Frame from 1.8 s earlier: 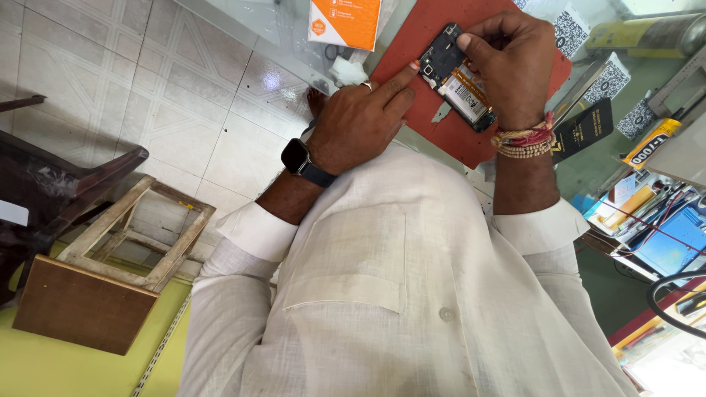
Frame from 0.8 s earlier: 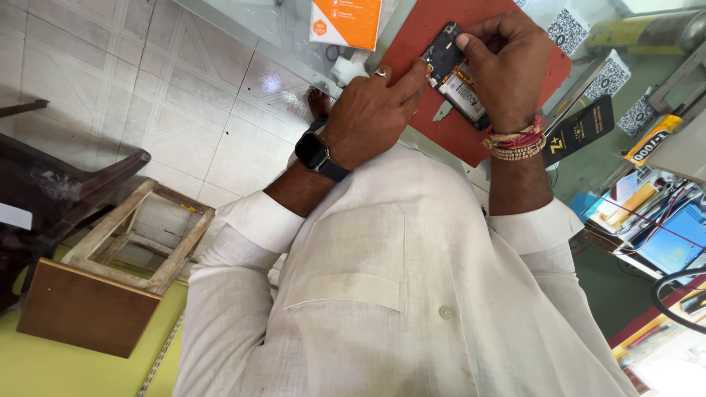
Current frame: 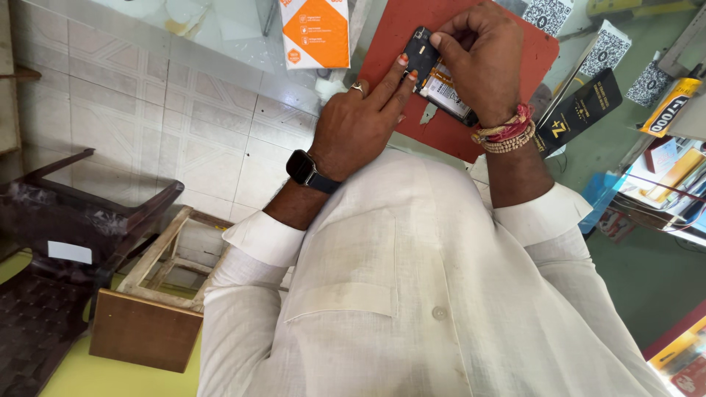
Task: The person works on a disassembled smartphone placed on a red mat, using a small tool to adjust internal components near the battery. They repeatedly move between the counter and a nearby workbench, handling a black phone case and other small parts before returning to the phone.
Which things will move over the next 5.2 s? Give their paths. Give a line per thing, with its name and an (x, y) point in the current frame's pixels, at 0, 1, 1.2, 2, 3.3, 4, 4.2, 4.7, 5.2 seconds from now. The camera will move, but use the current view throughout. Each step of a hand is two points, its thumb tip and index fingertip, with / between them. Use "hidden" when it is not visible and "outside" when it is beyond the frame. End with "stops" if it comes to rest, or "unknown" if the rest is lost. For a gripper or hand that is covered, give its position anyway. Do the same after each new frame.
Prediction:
disassembled smartphone with exposed battery: (440, 79) (440, 81) (439, 80) (442, 81) (422, 62) (419, 72) (419, 74) (427, 78) (421, 88)
left hand: (398, 117)/(411, 76) (401, 119)/(411, 80) (401, 119)/(411, 79) (400, 114)/(408, 79) (400, 129)/(412, 72) (409, 50)/(415, 25) (414, 45)/(417, 28) (424, 51)/(429, 31) (427, 49)/(430, 33)
right hand: (437, 39)/(445, 35) (429, 66)/(441, 35) (430, 68)/(439, 35) (428, 60)/(443, 35) (423, 70)/(421, 42) (408, 91)/(416, 47) (415, 90)/(419, 48) (422, 86)/(420, 52) (415, 86)/(422, 59)

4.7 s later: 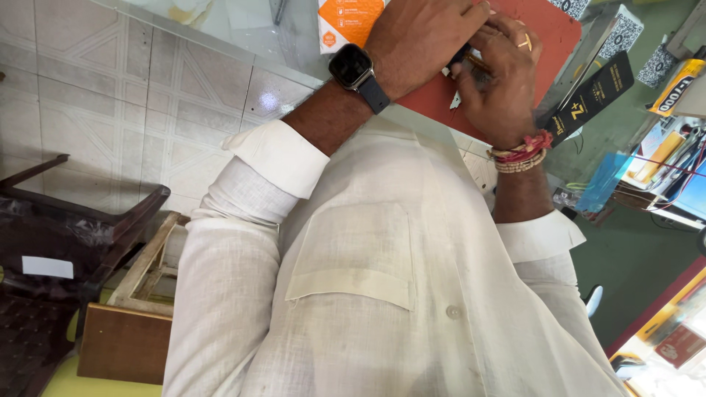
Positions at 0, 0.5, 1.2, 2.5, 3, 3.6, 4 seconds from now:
disassembled smartphone with exposed battery: (466, 61) (458, 71) (459, 64) (495, 68) (490, 66) (482, 66) (480, 65)
small black speaker cover piece: hidden hidden hidden (543, 41) (543, 72) (528, 85) (512, 88)
left hand: (463, 34)/(471, 12) (466, 31)/(471, 15) (455, 54)/(488, 11) (445, 48)/outside (460, 61)/(495, 53) (458, 72)/(499, 66) (460, 76)/(502, 66)
right hand: (459, 69)/(460, 34) (450, 71)/(460, 42) (453, 72)/(468, 33) (563, 51)/(571, 35) (542, 85)/(555, 87) (524, 90)/(546, 67) (507, 93)/(530, 66)

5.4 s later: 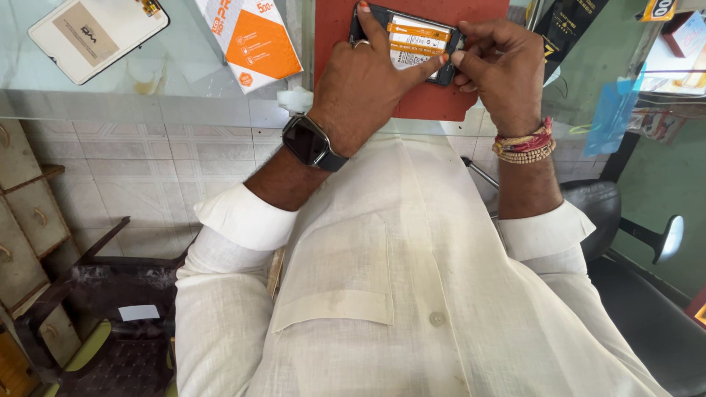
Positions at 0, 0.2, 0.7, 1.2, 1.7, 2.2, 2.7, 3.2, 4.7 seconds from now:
disassembled smartphone with exposed battery: (407, 44) (408, 44) (409, 43) (412, 43) (419, 36) (423, 37) (450, 38) (474, 64) (457, 77)
small black speaker cover piece: (452, 55) (453, 55) (453, 55) (456, 57) (462, 49) (465, 51) (482, 56) (497, 71) (476, 76)
left hand: (396, 66)/(442, 51) (398, 73)/(439, 59) (401, 76)/(438, 60) (399, 70)/(445, 57) (398, 73)/(441, 58) (397, 71)/(455, 47) (398, 105)/(448, 53) (390, 112)/(445, 52) (379, 108)/(428, 43)
right hand: (457, 55)/(461, 29) (458, 53)/(463, 30) (455, 52)/(460, 26) (452, 54)/(460, 26) (447, 80)/(463, 31) (448, 78)/(460, 29) (443, 108)/(464, 86) (471, 162)/(495, 124) (465, 242)/(482, 213)

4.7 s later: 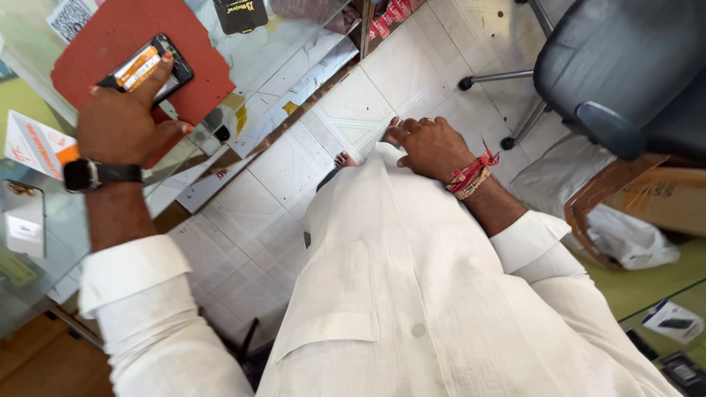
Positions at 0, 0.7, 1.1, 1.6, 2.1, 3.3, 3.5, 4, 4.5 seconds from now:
disassembled smartphone with exposed battery: (146, 75) (138, 91) (145, 90) (162, 82) (223, 26) hidden hidden hidden hidden
small black speaker cover piece: (174, 57) (168, 70) (173, 67) (188, 58) (244, 9) hidden hidden hidden hidden
left hand: (190, 133)/(168, 63) (193, 126)/(156, 46) (200, 133)/(98, 65) (172, 111)/(122, 99) (432, 57)/(436, 57) outside outside outside outside
right hand: (401, 168)/(394, 131) (380, 215)/(381, 182) (384, 216)/(387, 184) (426, 178)/(425, 150) (506, 82)/(506, 79) outside outside outside outside

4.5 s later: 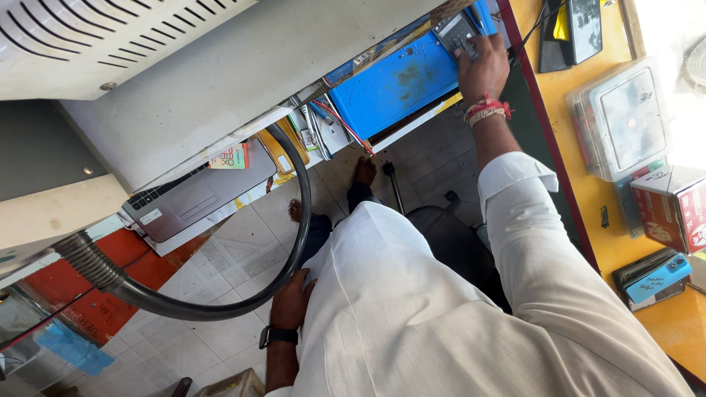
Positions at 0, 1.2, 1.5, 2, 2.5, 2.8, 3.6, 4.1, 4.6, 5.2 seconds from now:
black phone back case: (459, 34) (376, 104) (376, 104) (376, 104) (376, 104) (376, 104) (376, 104) (376, 104) (370, 107) (366, 111)
left hand: (315, 281)/(308, 270) (354, 229)/(348, 216) (338, 248)/(330, 237) (328, 261)/(320, 254) (326, 259)/(318, 255) (324, 260)/(316, 256) (316, 263)/(310, 262) (312, 260)/(307, 260) (303, 271)/(303, 269) (303, 276)/(300, 279)
right hand: (460, 53)/(471, 44) (397, 121)/(400, 120) (437, 63)/(436, 57) (451, 45)/(449, 39) (425, 77)/(427, 75) (416, 60)/(414, 49) (414, 53)/(413, 42) (414, 63)/(405, 49) (393, 98)/(394, 92) (394, 88)/(430, 42)

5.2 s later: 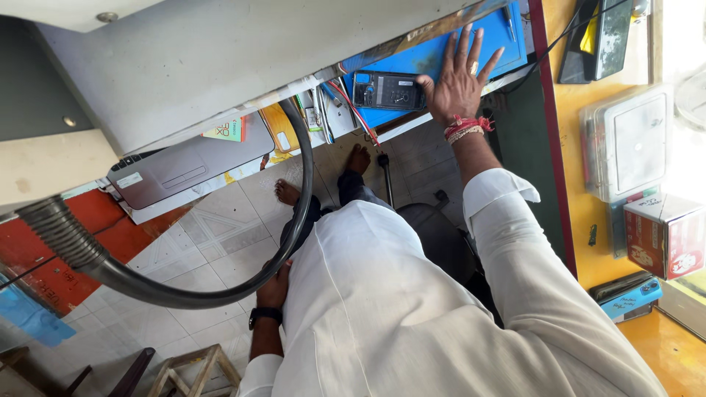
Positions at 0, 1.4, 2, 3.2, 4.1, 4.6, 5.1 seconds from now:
left hand: (289, 260)/(285, 263) (288, 260)/(288, 258) (289, 260)/(288, 258) (289, 260)/(288, 256) (290, 259)/(288, 254) (293, 253)/(289, 249) (293, 247)/(292, 238)
right hand: (413, 76)/(457, 31) (401, 92)/(417, 42) (390, 73)/(394, 71) (363, 75)/(370, 67) (351, 67)/(358, 44) (367, 54)/(368, 39) (397, 98)/(405, 95)

